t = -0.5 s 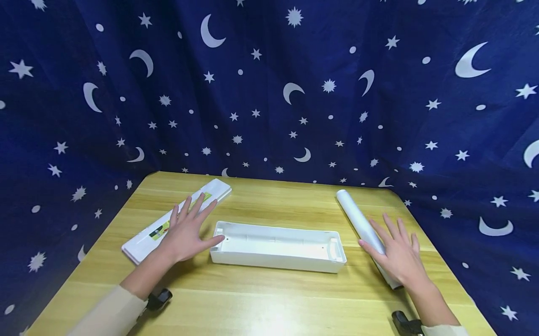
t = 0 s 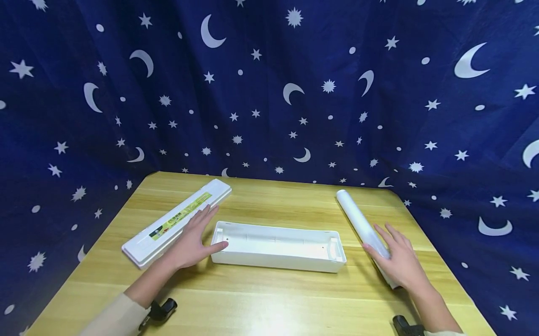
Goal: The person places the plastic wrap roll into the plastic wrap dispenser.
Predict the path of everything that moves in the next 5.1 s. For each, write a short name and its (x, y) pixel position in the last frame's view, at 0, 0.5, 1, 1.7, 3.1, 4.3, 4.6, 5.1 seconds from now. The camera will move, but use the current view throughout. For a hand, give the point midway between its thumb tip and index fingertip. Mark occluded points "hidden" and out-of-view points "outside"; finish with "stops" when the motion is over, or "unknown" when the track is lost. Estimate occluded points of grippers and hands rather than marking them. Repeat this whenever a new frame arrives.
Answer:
plastic wrap roll: (367, 233) (367, 233) (367, 233) (368, 234) (368, 234) (363, 225) (360, 222) (355, 220)
left hand: (226, 227) (228, 235) (226, 240) stops
right hand: (379, 238) (380, 242) (382, 244) (383, 249) (385, 251) (381, 242) (381, 238) (377, 235)

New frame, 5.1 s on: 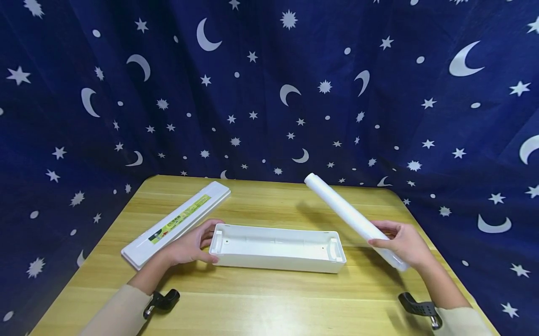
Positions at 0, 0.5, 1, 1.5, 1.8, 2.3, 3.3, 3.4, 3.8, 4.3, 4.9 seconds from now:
plastic wrap roll: (354, 219) (346, 218) (336, 220) (324, 225) (314, 227) (300, 233) (284, 241) (284, 241) (281, 242) stops
right hand: (376, 235) (371, 232) (362, 232) (351, 236) (344, 237) (330, 240) (313, 246) (312, 247) (309, 248) (305, 249) (305, 250)

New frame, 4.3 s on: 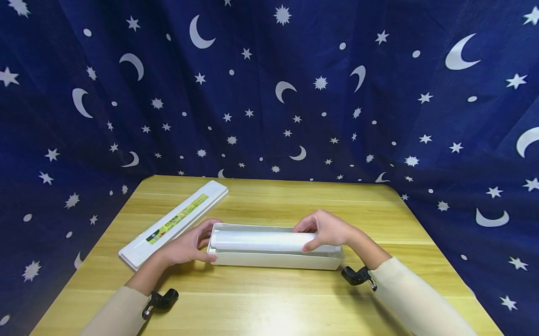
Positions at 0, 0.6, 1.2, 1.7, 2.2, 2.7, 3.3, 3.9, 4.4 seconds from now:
right hand: (303, 247) (303, 248) (304, 247) (305, 247) (305, 248) (306, 248) (315, 239) (338, 232) (347, 234)

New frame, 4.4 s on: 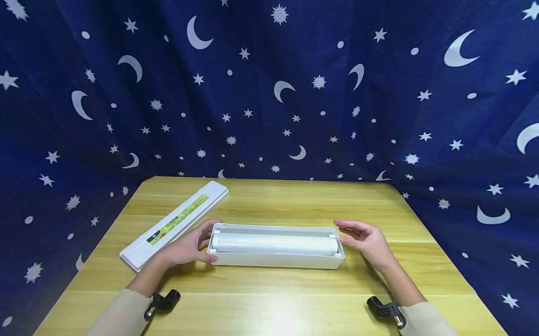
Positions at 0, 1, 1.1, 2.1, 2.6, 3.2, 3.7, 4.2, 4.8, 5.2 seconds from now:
left hand: (224, 243) (215, 243) (212, 242) (181, 241) (163, 243) (146, 246) (141, 251) (141, 255) (142, 257) (145, 258)
right hand: (347, 233) (342, 243) stops

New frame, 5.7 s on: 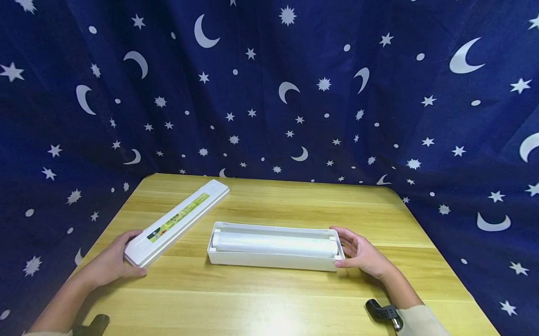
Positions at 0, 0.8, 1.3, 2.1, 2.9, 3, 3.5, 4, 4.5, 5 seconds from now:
white dispenser lid with yellow-green label: (180, 219) (179, 218) (179, 217) (180, 212) (183, 208) (183, 207) (192, 204) (199, 204) (214, 206) (224, 206)
left hand: (146, 256) (145, 253) (144, 250) (143, 241) (142, 237) (141, 236) (147, 233) (152, 229) (166, 229) (175, 227)

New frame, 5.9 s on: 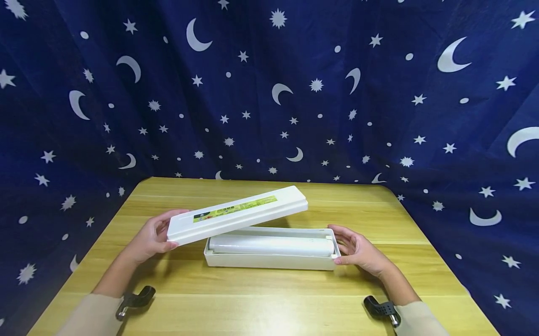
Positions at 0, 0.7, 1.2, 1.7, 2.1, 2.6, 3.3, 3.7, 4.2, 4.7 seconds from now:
white dispenser lid with yellow-green label: (237, 213) (248, 219) (255, 223) (263, 227) (265, 228) (270, 227) (273, 233) stops
left hand: (186, 230) (197, 232) (205, 230) (211, 233) (214, 233) (215, 229) (218, 234) (221, 236) stops
right hand: (339, 246) (336, 229) (331, 219) (329, 224) (330, 228) (335, 230) (337, 237) (338, 240) stops

